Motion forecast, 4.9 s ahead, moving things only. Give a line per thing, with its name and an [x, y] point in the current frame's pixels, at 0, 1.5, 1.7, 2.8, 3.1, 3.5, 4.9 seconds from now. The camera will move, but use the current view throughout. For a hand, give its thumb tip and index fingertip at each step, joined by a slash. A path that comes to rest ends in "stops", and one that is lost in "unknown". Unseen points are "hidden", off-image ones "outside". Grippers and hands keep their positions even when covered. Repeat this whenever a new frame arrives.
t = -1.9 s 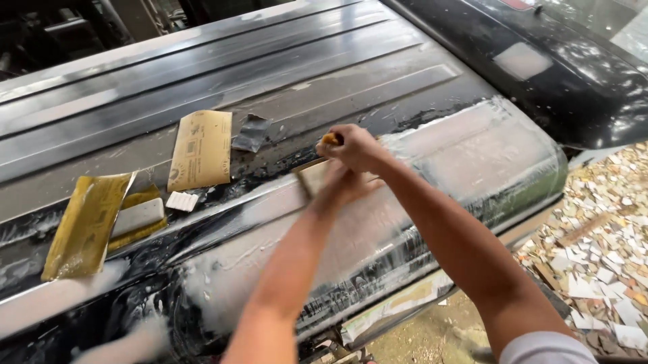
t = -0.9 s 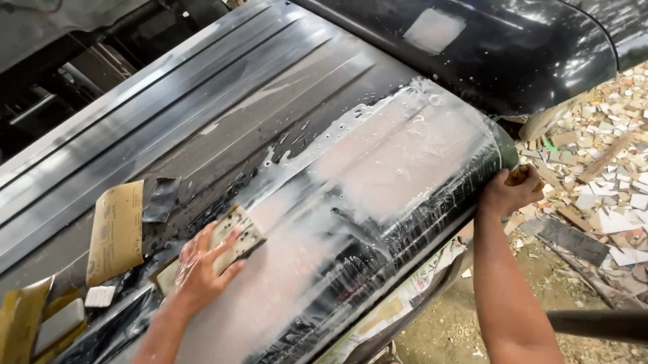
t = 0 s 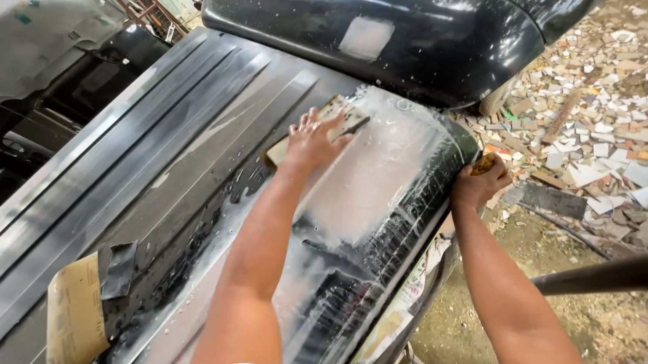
sanding block with sandpaper: [316, 133] [293, 154] [280, 190] [310, 180] [330, 142] [329, 122] [259, 226]
left hand: [344, 144]/[340, 117] [318, 166]/[318, 140] [310, 191]/[310, 164] [342, 179]/[341, 151] [357, 147]/[356, 122] [353, 138]/[351, 116] [291, 225]/[290, 194]

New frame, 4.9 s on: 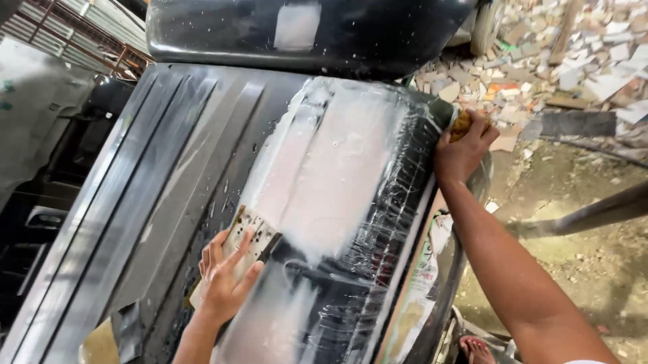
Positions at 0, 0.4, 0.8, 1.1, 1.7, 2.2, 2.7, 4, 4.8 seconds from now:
sanding block with sandpaper: [233, 263] [258, 217] [276, 173] [279, 145] [269, 201] [260, 227] [261, 245] [257, 198] [218, 278]
left hand: [266, 252]/[259, 221] [286, 215]/[280, 186] [302, 173]/[295, 145] [311, 140]/[303, 118] [310, 203]/[294, 160] [301, 226]/[292, 188] [299, 238]/[288, 200] [290, 205]/[281, 168] [267, 272]/[249, 240]

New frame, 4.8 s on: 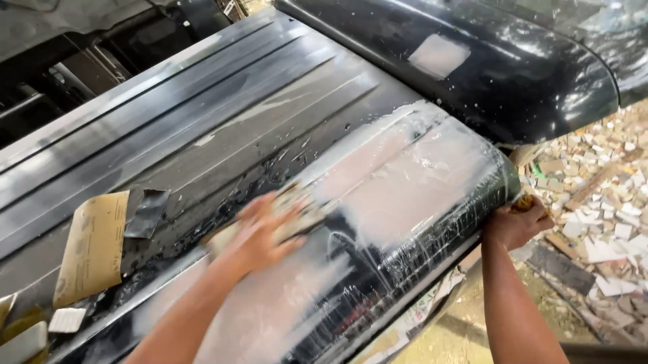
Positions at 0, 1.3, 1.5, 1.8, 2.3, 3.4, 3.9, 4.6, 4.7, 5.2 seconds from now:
sanding block with sandpaper: [263, 224] [320, 173] [311, 207] [334, 160] [339, 170] [387, 123] [380, 128] [283, 221] [188, 298] [235, 251]
left hand: [306, 243]/[305, 207] [353, 187]/[356, 161] [340, 227]/[349, 194] [357, 181]/[364, 153] [361, 194]/[371, 161] [412, 147]/[415, 122] [407, 154]/[411, 125] [316, 230]/[316, 197] [234, 300]/[227, 262] [272, 256]/[267, 224]

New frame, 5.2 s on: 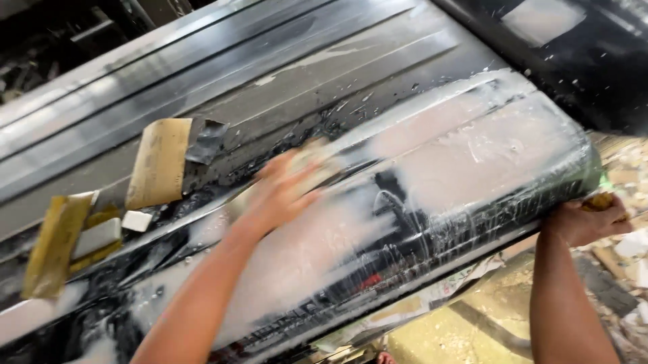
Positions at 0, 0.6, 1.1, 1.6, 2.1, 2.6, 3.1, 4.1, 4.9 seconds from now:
sanding block with sandpaper: [283, 184] [202, 237] [188, 249] [199, 250] [244, 229] [267, 209] [310, 181] [227, 224] [112, 286]
small yellow sponge: [599, 201] [596, 206] [596, 205] [586, 204] [591, 202] [596, 200] [601, 197] [232, 163] [404, 180]
left hand: [317, 197]/[317, 166] [253, 228]/[248, 202] [236, 224]/[224, 198] [245, 226]/[229, 199] [278, 207]/[269, 190] [302, 212]/[288, 183] [343, 193]/[335, 158] [267, 234]/[263, 211] [173, 269]/[164, 231]
right hand: [584, 207]/[609, 201] [582, 204]/[611, 204] [586, 200]/[623, 204] [567, 216]/[582, 205] [559, 224]/[569, 224] [551, 226]/[574, 216] [593, 192]/[618, 196] [225, 173]/[237, 181] [392, 181]/[394, 171]

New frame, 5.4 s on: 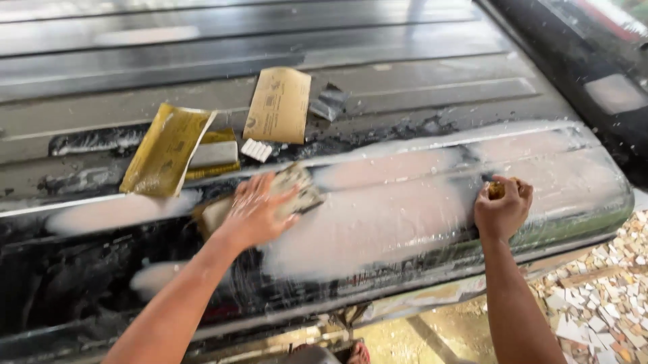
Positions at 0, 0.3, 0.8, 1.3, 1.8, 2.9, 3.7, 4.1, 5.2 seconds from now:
sanding block with sandpaper: [259, 203] [296, 185] [295, 192] [341, 168] [392, 153] [394, 172] [304, 243] [439, 200] [406, 219]
small yellow sponge: [497, 189] [498, 195] [497, 196] [497, 197] [497, 193] [495, 196] [563, 185] stops
left hand: [301, 218]/[305, 188] [329, 200]/[334, 171] [330, 206]/[341, 180] [369, 189]/[380, 164] [416, 177]/[422, 154] [423, 195]/[430, 167] [341, 260]/[349, 220] [471, 225]/[473, 195] [449, 246]/[453, 217]
right hand: [487, 192]/[495, 184] [489, 194]/[498, 183] [488, 195]/[498, 186] [489, 194]/[499, 184] [487, 196]/[501, 184] [486, 200]/[499, 186] [546, 184]/[562, 173] [552, 183]/[564, 171] [546, 182]/[562, 175]

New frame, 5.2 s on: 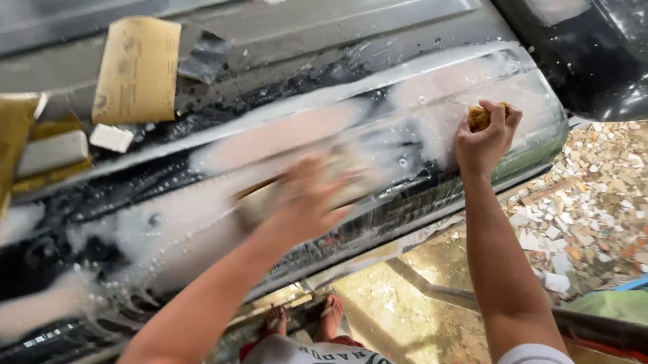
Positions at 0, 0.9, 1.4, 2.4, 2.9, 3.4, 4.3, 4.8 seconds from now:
sanding block with sandpaper: [304, 192] [271, 227] [362, 216] [362, 204] [360, 200] [356, 202] [117, 307] [87, 321]
small yellow sponge: [480, 117] [488, 106] [488, 108] [269, 349] hidden hidden [430, 130] [420, 105]
left hand: [355, 214]/[357, 180] [318, 243]/[332, 208] [377, 227]/[400, 205] [394, 227]/[408, 209] [393, 224]/[412, 190] [386, 226]/[399, 193] [193, 287]/[172, 260] [162, 303]/[133, 278]
right hand: [467, 118]/[482, 108] [476, 104]/[487, 91] [476, 105]/[487, 94] [290, 348]/[278, 346] unknown

